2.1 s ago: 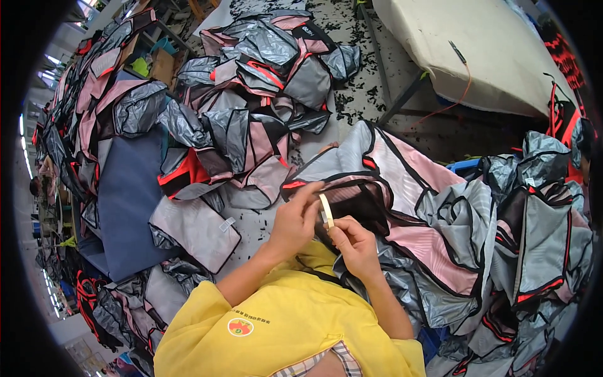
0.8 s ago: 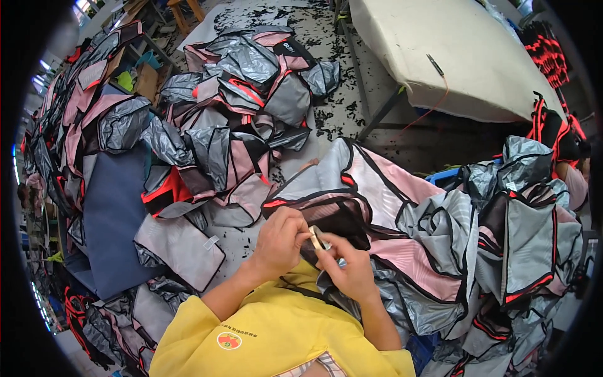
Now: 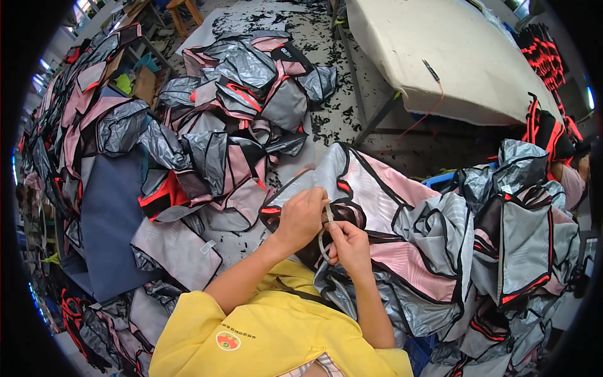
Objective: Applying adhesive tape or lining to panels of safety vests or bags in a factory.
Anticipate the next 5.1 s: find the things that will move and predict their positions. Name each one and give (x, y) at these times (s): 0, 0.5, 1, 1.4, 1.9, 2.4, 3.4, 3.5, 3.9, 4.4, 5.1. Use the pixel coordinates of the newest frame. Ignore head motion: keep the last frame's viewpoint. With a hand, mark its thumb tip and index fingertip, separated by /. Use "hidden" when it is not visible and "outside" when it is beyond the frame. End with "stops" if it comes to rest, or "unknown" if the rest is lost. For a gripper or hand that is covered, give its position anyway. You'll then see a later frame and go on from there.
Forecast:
roll of masking tape: (325, 241) (323, 239) (320, 240) (323, 244) (324, 247) (366, 236) (455, 290) (450, 293) (448, 290) (434, 271) (407, 237)
pink and silver fabric cover: (382, 236) (382, 236) (382, 236) (382, 236) (382, 236) (373, 229) (409, 299) (409, 296) (427, 286) (340, 236) (305, 192)
left hand: (325, 203)/(321, 200) (320, 209)/(321, 202) (318, 214)/(321, 212) (333, 217)/(324, 212) (332, 220)/(325, 212) (319, 235)/(320, 212) (335, 189)/(314, 175) (329, 183)/(309, 169) (333, 190)/(325, 189) (349, 216)/(336, 211) (230, 200)/(219, 212)
right hand: (331, 224)/(325, 228) (327, 227)/(322, 233) (320, 231)/(315, 236) (328, 227)/(323, 233) (328, 228)/(326, 228) (388, 234)/(383, 221) (444, 286)/(472, 293) (448, 288)/(474, 293) (453, 291)/(461, 292) (365, 188)/(366, 176) (414, 221)/(419, 219)

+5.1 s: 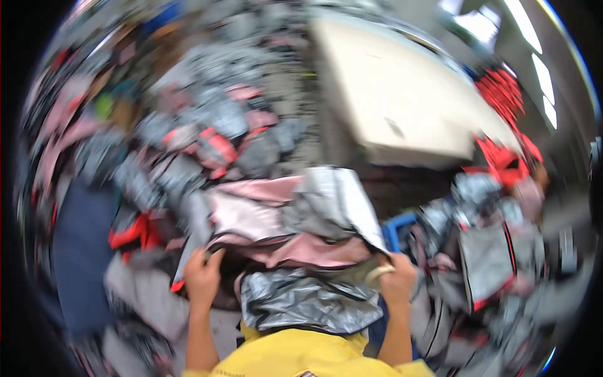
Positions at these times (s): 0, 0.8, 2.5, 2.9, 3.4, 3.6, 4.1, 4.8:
roll of masking tape: (379, 273) (368, 272) outside hidden hidden hidden outside outside
pink and silver fabric cover: (292, 245) (295, 238) (203, 322) (306, 181) (463, 367) outside outside outside
left hand: (220, 252)/(209, 264) (242, 220)/(223, 220) outside (406, 205)/(407, 160) unknown
right hand: (382, 259)/(386, 257) (375, 261)/(380, 264) (187, 373)/(177, 370) (500, 229)/(507, 219) unknown

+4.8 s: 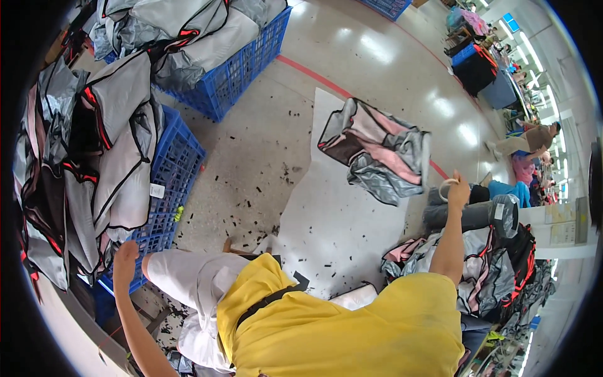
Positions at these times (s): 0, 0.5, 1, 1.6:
roll of masking tape: (448, 190) (252, 159) (26, 190) hidden
white and silver fabric cover: (38, 254) (38, 254) (52, 243) hidden
left hand: (135, 247)/(135, 246) (156, 290)/(158, 286) (224, 368)/(226, 360) (163, 370)/(162, 366)
right hand: (453, 172)/(454, 175) (223, 134)/(219, 136) unknown

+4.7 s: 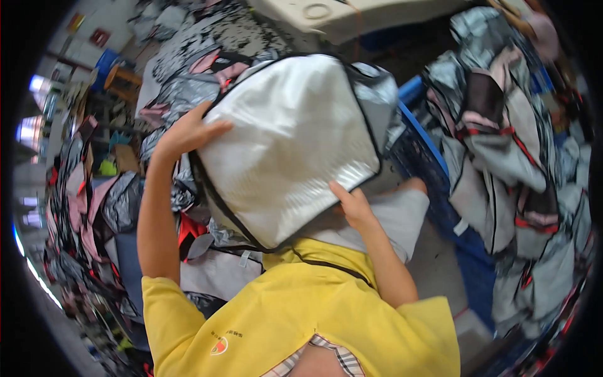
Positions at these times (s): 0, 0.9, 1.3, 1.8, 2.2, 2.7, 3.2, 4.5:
white and silver fabric cover: (292, 151) (322, 154) (313, 151) (316, 168) (315, 169) (313, 165) (306, 153) (292, 165)
left hand: (225, 124)/(209, 99) (249, 124)/(246, 125) (235, 112)/(240, 120) (228, 168)/(221, 175) (231, 178)/(224, 183) (232, 179)/(229, 181) (259, 176)/(250, 183) (246, 216)/(223, 184)
right hand: (333, 182)/(329, 186) (359, 188)/(355, 184) (364, 184)/(362, 180) (373, 194)/(369, 199) (381, 325)/(363, 316) (388, 281)/(356, 254) (347, 93)/(356, 101) (368, 88)/(373, 83)

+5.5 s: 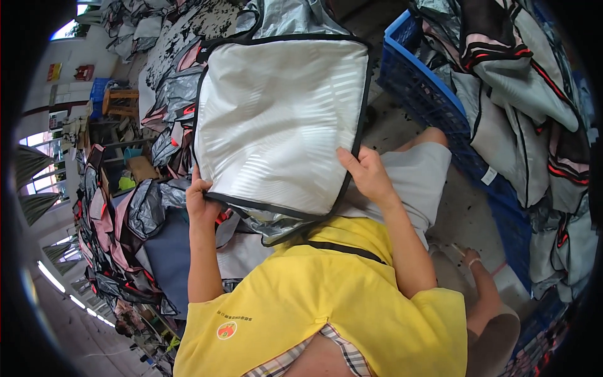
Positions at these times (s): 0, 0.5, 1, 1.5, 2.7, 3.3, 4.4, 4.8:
white and silver fabric cover: (280, 127) (276, 121) (274, 119) (278, 118) (241, 48) (323, 135) (317, 126) (303, 130)
left hand: (210, 185)/(204, 156) (191, 168)/(180, 146) (211, 64)/(194, 45) (229, 59)/(228, 47) (138, 96)/(144, 89) (268, 74)/(259, 80) (372, 160)/(366, 110) (382, 155)/(373, 110)

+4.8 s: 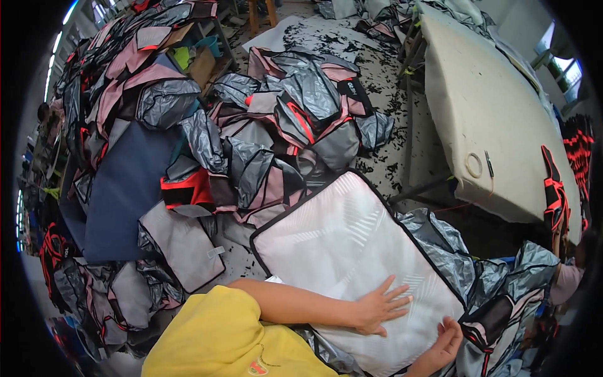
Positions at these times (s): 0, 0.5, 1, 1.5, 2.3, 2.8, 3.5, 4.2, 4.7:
white and silver fabric cover: (363, 269) (360, 270) (364, 278) (370, 275) (376, 275) stops
left hand: (386, 337)/(408, 311) (375, 360)/(397, 334) (284, 282)/(283, 271) (298, 257)/(294, 248) (300, 254)/(294, 244) (300, 250)/(297, 247) (288, 254)/(290, 250) (282, 256)/(289, 253) (276, 252)/(285, 246)
right hand: (448, 331)/(450, 324) outside (306, 280)/(314, 250) (310, 251)/(309, 238) (304, 245)/(316, 247) (303, 244)/(307, 243) (310, 247)/(308, 237) (305, 245)/(304, 232) (304, 245)/(304, 234)

